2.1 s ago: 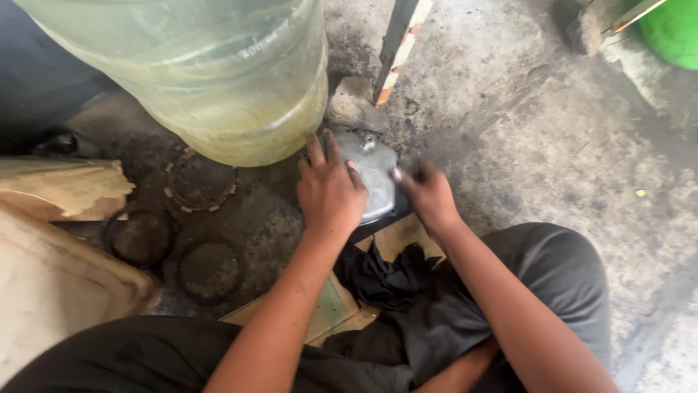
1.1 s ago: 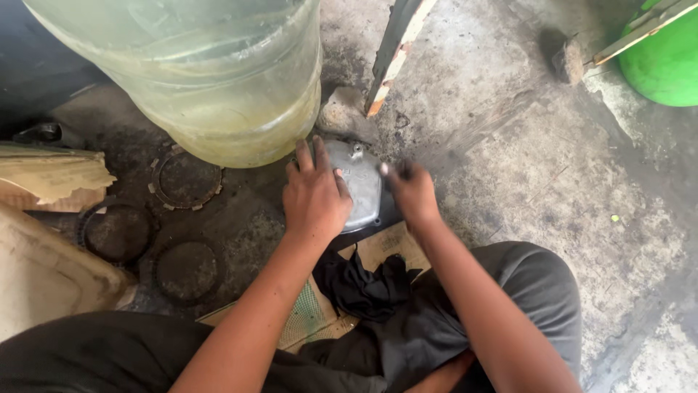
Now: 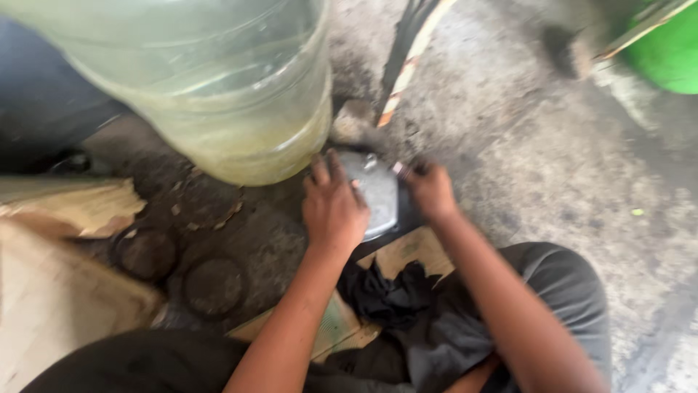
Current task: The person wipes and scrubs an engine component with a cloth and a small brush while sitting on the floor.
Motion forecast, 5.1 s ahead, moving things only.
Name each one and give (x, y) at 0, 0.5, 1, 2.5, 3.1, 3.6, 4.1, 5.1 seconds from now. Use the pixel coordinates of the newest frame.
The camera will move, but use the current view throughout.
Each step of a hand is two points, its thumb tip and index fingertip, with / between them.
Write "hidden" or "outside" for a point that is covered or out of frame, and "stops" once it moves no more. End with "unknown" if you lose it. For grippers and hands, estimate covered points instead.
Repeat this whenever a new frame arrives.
small dark scrubbing brush: (400, 169) (396, 184) (400, 166) (385, 184) (392, 190) (397, 175) hidden hidden
right hand: (392, 170)/(401, 180) (390, 177)/(401, 189) (393, 173)/(402, 181) (384, 178)/(395, 179) (387, 183)/(399, 189) (392, 178)/(401, 178) (393, 188)/(399, 192) (390, 203)/(394, 198)

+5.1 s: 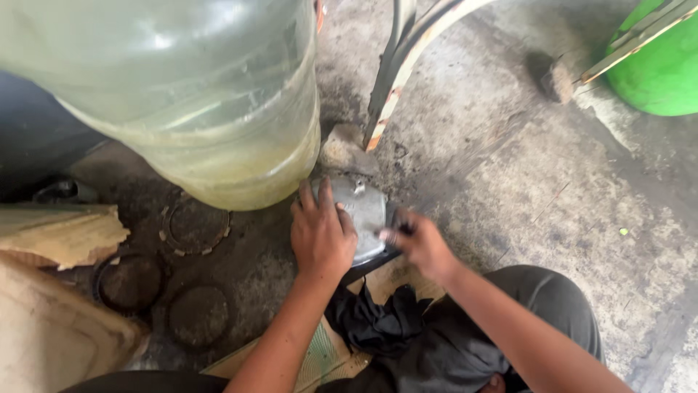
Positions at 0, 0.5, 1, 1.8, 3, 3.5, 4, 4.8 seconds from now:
right hand: (382, 229)/(386, 223) (388, 217)/(389, 215) (381, 213)/(385, 213) (381, 224)/(388, 219) (381, 213)/(389, 220) (381, 211)/(391, 219) (383, 223)/(387, 218) (383, 201)/(390, 205)

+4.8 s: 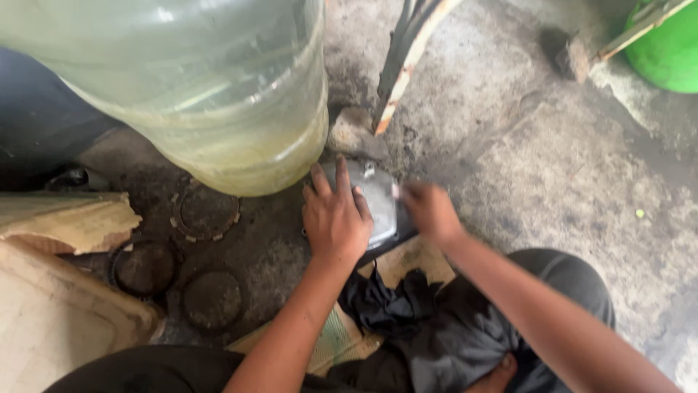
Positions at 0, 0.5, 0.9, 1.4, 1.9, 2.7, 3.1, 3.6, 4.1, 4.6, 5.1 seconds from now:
small dark scrubbing brush: (397, 196) (395, 184) (395, 184) (395, 185) (394, 186) (394, 183) (440, 140) (444, 135) (397, 204) (403, 185) (406, 193)
left hand: (356, 192)/(338, 160) (353, 190)/(333, 156) (351, 189)/(330, 158) (352, 199)/(331, 165) (354, 205)/(334, 170) (360, 196)/(337, 160) (376, 183)/(342, 156) (362, 175)/(330, 197) (334, 167)/(325, 180) (335, 167)/(334, 181) (334, 163)/(332, 182)
right hand: (395, 190)/(401, 194) (395, 187)/(405, 200) (394, 200)/(400, 206) (394, 221)/(401, 224) (397, 190)/(399, 188) (393, 175)/(401, 190) (441, 127)/(437, 157) (447, 121)/(443, 151) (396, 204)/(397, 205) (398, 183)/(397, 186) (404, 190)/(403, 194)

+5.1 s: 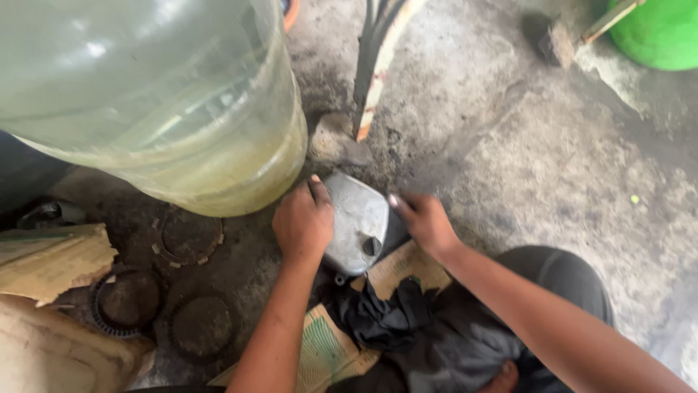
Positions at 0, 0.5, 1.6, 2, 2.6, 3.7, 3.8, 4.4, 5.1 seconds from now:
small dark scrubbing brush: (394, 201) (390, 236) (387, 199) (386, 202) (385, 205) (381, 223) (382, 203) (381, 218) (389, 235)
left hand: (316, 178)/(317, 196) (320, 181)/(321, 195) (315, 178)/(311, 186) (311, 177)/(309, 189) (310, 178)/(309, 189) (312, 177)/(312, 191) (315, 176)/(310, 179) (314, 177)/(306, 175) (312, 176)/(311, 189)
right hand: (391, 199)/(392, 202) (387, 230)/(390, 236) (384, 205)/(386, 208) (386, 220)/(389, 220) (382, 214)/(384, 216) (381, 219)/(379, 217) (383, 205)/(383, 210) (381, 211)/(384, 216) (390, 221)/(387, 235)

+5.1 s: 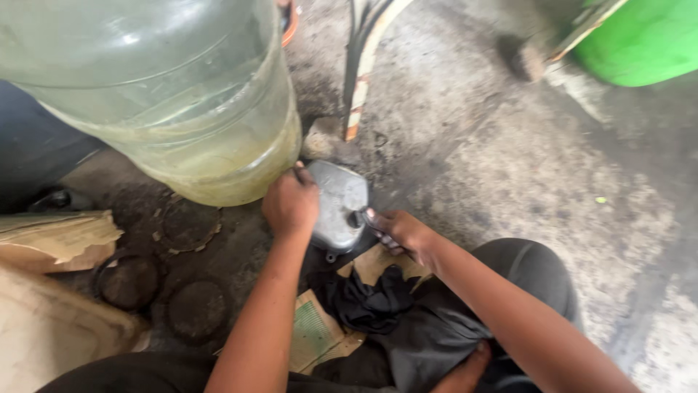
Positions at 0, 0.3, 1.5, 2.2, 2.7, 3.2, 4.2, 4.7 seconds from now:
small dark scrubbing brush: (373, 224) (393, 202) (369, 216) (372, 212) (368, 189) (372, 215) (361, 223) (374, 213)
left hand: (301, 165)/(300, 178) (294, 170)/(295, 188) (304, 176)/(294, 176) (302, 181)/(297, 164) (302, 182)/(295, 163) (302, 184)/(295, 166) (306, 189)/(294, 172) (308, 187)/(298, 168)
right hand: (374, 210)/(371, 224) (398, 194)/(395, 216) (372, 214)/(367, 219) (374, 207)/(372, 221) (368, 186)/(366, 197) (371, 214)/(367, 234) (365, 220)/(371, 243) (377, 213)/(383, 217)

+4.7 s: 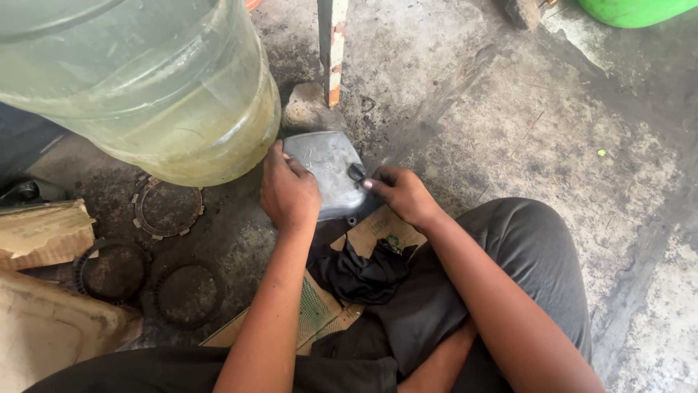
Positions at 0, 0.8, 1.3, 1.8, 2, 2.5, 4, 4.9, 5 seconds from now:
small dark scrubbing brush: (363, 183) (364, 189) (366, 173) (366, 182) (358, 197) (358, 191) (355, 199) (357, 182) (348, 197)
right hand: (366, 183)/(372, 188) (369, 184)/(369, 196) (368, 175)/(366, 188) (365, 182)/(367, 190) (359, 191)/(366, 198) (360, 192)/(366, 192) (358, 197)/(360, 202) (359, 186)/(370, 200) (352, 194)/(367, 203)

